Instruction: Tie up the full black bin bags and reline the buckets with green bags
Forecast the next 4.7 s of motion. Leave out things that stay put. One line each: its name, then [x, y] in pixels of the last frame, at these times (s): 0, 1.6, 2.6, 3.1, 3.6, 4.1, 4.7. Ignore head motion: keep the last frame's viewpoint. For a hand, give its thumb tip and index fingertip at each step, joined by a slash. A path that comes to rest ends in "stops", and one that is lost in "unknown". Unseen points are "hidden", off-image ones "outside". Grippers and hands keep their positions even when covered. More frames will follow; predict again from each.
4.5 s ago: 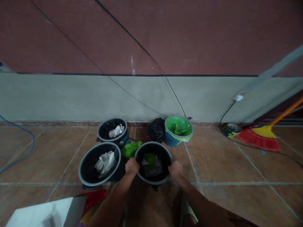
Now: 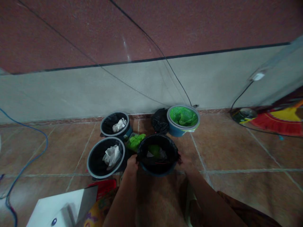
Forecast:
black bin bag with red drawstring: hidden [154, 146] [157, 155] [159, 154] [155, 155] [153, 154] [151, 153]

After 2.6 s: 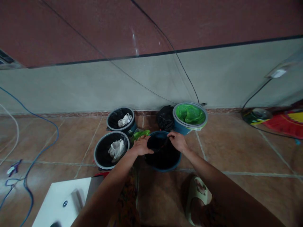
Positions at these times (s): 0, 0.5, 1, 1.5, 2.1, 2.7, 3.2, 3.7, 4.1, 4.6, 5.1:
black bin bag with red drawstring: [161, 151] [163, 150] [159, 150] [157, 149] [155, 148] [157, 145] [159, 151] [159, 151] [160, 151] [160, 151] [162, 149]

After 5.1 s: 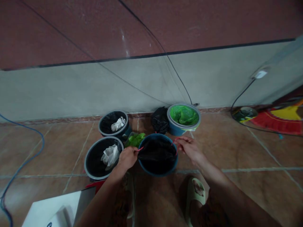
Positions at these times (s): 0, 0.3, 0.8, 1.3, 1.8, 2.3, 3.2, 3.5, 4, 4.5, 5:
black bin bag with red drawstring: [158, 154] [159, 154] [155, 154] [157, 155] [160, 157] [158, 157] [152, 156] [154, 160] [153, 158] [152, 161] [154, 161]
left hand: [136, 152]/[138, 153] [141, 153]/[143, 155] [140, 143]/[139, 143] [151, 146]/[150, 145] [159, 154]/[157, 137] [153, 138]/[155, 143] [148, 132]/[150, 135] [154, 137]/[155, 138] [144, 132]/[145, 132] [136, 128]/[141, 129] [139, 126]/[143, 127]
right hand: [175, 139]/[175, 141] [172, 141]/[172, 144] [172, 136]/[170, 137] [167, 138]/[166, 140] [160, 143]/[158, 145] [154, 153]/[155, 134] [146, 155]/[146, 144] [151, 146]/[150, 149] [155, 140]/[151, 141] [146, 155]/[144, 156] [147, 154]/[150, 161]

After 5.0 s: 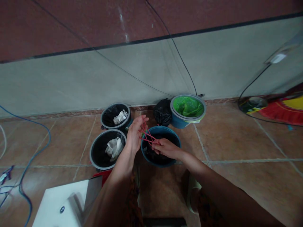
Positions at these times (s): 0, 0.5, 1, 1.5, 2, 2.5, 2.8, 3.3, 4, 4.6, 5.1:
black bin bag with red drawstring: [157, 152] [163, 151] [163, 150] [163, 148] [163, 150] [164, 152] [163, 151] stops
left hand: [142, 118]/[145, 118] [163, 145]/[165, 139] [163, 138]/[164, 142] [161, 133]/[162, 135] [159, 135]/[160, 140] [171, 146]/[169, 150] [163, 136]/[162, 144] [160, 140]/[163, 140] [161, 138]/[164, 140] [162, 139]/[164, 143] [161, 141]/[159, 146]
right hand: [150, 146]/[154, 152] [160, 132]/[162, 139] [162, 129]/[161, 135] [169, 126]/[167, 130] [165, 126]/[162, 131] [163, 130]/[159, 130] [162, 136]/[159, 135] [164, 136]/[164, 141] [162, 141]/[159, 142] [165, 135]/[166, 140] [162, 134]/[170, 140]

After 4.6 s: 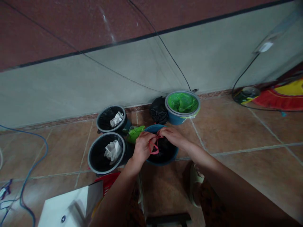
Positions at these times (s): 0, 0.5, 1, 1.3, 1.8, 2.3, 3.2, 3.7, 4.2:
left hand: [157, 138]/[159, 142] [157, 140]/[155, 146] [150, 129]/[147, 138] [161, 139]/[158, 138] [162, 140]/[158, 139] [161, 140]/[161, 143] [157, 138]/[154, 139] [156, 139]/[154, 139] [154, 137]/[157, 134]
right hand: [160, 134]/[161, 139] [157, 133]/[166, 139] [157, 133]/[164, 140] [157, 132]/[164, 141] [156, 134]/[163, 141] [162, 126]/[159, 129] [157, 140]/[158, 143] [158, 143]/[157, 145] [158, 136]/[157, 141]

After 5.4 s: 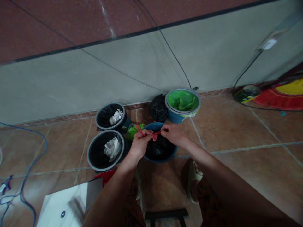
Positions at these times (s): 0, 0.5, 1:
left hand: [154, 135]/[151, 138] [159, 142]/[159, 142] [152, 146]/[147, 133]
right hand: [162, 132]/[161, 135] [158, 135]/[160, 131] [160, 143]/[160, 131]

